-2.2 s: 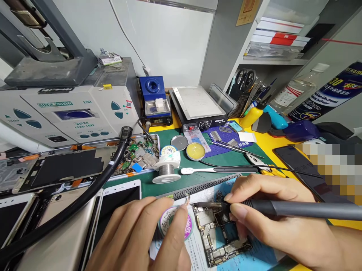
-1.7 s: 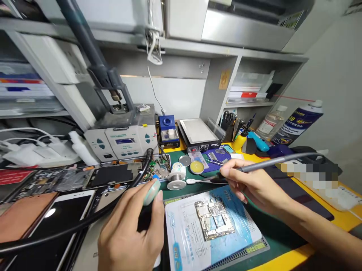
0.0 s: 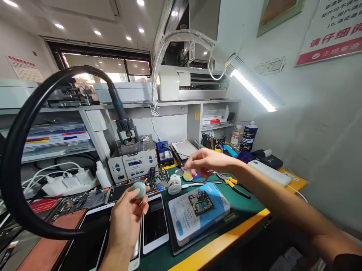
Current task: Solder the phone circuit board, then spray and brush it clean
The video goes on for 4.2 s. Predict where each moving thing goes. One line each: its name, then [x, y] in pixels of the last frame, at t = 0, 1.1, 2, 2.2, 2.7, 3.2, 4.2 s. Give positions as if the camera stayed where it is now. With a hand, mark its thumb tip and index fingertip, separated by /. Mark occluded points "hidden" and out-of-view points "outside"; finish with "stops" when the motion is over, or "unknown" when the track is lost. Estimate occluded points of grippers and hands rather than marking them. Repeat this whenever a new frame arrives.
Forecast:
small round desoldering wick spool: [139, 190] [166, 186] [163, 178] [162, 179] [164, 182] [166, 184] [166, 185]
yellow-handled pliers: [231, 183] [259, 188] [199, 163] [202, 163] [192, 179] [194, 181] [195, 184]
left hand: [140, 185]/[141, 189] [169, 188]/[167, 183] [171, 169]/[169, 171] [170, 169]/[169, 173] [173, 172]/[170, 175] [177, 172]/[175, 179] [177, 173]/[176, 182]
right hand: [186, 164]/[187, 164] [253, 193]/[249, 199] [200, 175]/[196, 173] [197, 175]/[198, 177] [200, 177]/[191, 175] [192, 182]/[195, 188] [190, 183]/[200, 201]

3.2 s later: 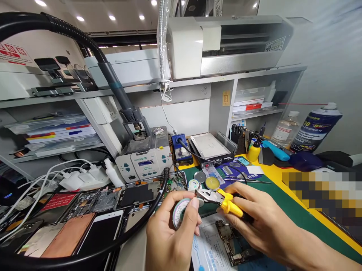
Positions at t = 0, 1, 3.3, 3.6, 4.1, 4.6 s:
small round desoldering wick spool: [183, 214] [183, 221] stops
yellow-handled pliers: [224, 201] [231, 212] [230, 217] [231, 216] [232, 216] [225, 212]
left hand: [201, 196]/[196, 202] [201, 200]/[198, 212] [201, 201]/[197, 213] [203, 201]/[198, 213] [203, 203]/[197, 214] [196, 200]/[196, 211]
right hand: [224, 208]/[228, 217] [228, 225]/[244, 253] [228, 230]/[233, 235] [222, 220]/[241, 235] [226, 226]/[237, 241] [229, 218]/[218, 209]

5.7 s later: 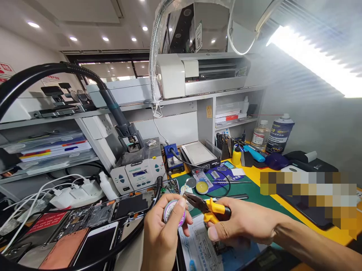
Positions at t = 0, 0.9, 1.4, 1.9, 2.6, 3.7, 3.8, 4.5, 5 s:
small round desoldering wick spool: [174, 213] [174, 213] [175, 210] [174, 208] [175, 206] [173, 204] [173, 205] [174, 203] [173, 199]
yellow-handled pliers: [210, 208] [204, 200] [203, 199] [200, 197] [200, 198] [202, 200] [200, 197] [201, 197] [198, 192]
left hand: [185, 197]/[186, 206] [186, 197]/[186, 204] [187, 194]/[187, 201] [189, 192]/[186, 199] [189, 195]/[186, 199] [183, 191]/[183, 196] [184, 191]/[183, 197] [191, 192]/[184, 193] [184, 187]/[182, 191]
right hand: [205, 230]/[216, 228] [216, 205]/[207, 201] [213, 202]/[205, 200] [209, 206]/[204, 200] [205, 209]/[206, 207] [199, 223]/[208, 216] [198, 213]/[203, 206] [199, 218]/[204, 208] [199, 203]/[199, 194]

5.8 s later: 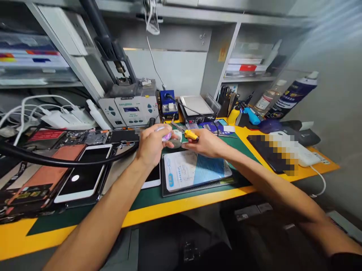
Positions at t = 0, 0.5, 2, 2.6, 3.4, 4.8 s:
small round desoldering wick spool: [164, 135] [163, 136] [146, 166] stops
yellow-handled pliers: [188, 133] [190, 137] [213, 125] [206, 129] [209, 124] [208, 124]
phone circuit board: [191, 251] [191, 251] [191, 251] [193, 260] [135, 211] [186, 161]
left hand: [173, 126]/[172, 129] [173, 125]/[171, 128] [156, 187]/[153, 182] [200, 270]/[199, 247] [124, 221]/[144, 175] [186, 152]/[191, 151]
right hand: [184, 144]/[191, 143] [184, 144]/[192, 147] [204, 136]/[213, 137] [201, 142]/[209, 141] [204, 136]/[210, 136] [202, 134]/[203, 130]

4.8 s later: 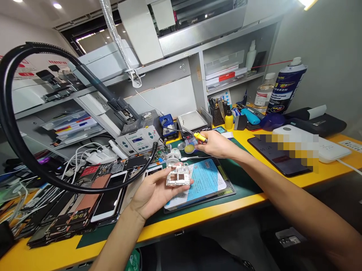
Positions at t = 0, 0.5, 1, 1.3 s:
left hand: [171, 168]/[181, 165] [174, 161]/[185, 166] [174, 216]/[172, 249] [228, 264]/outside
right hand: [194, 147]/[196, 142] [196, 147]/[201, 146] stops

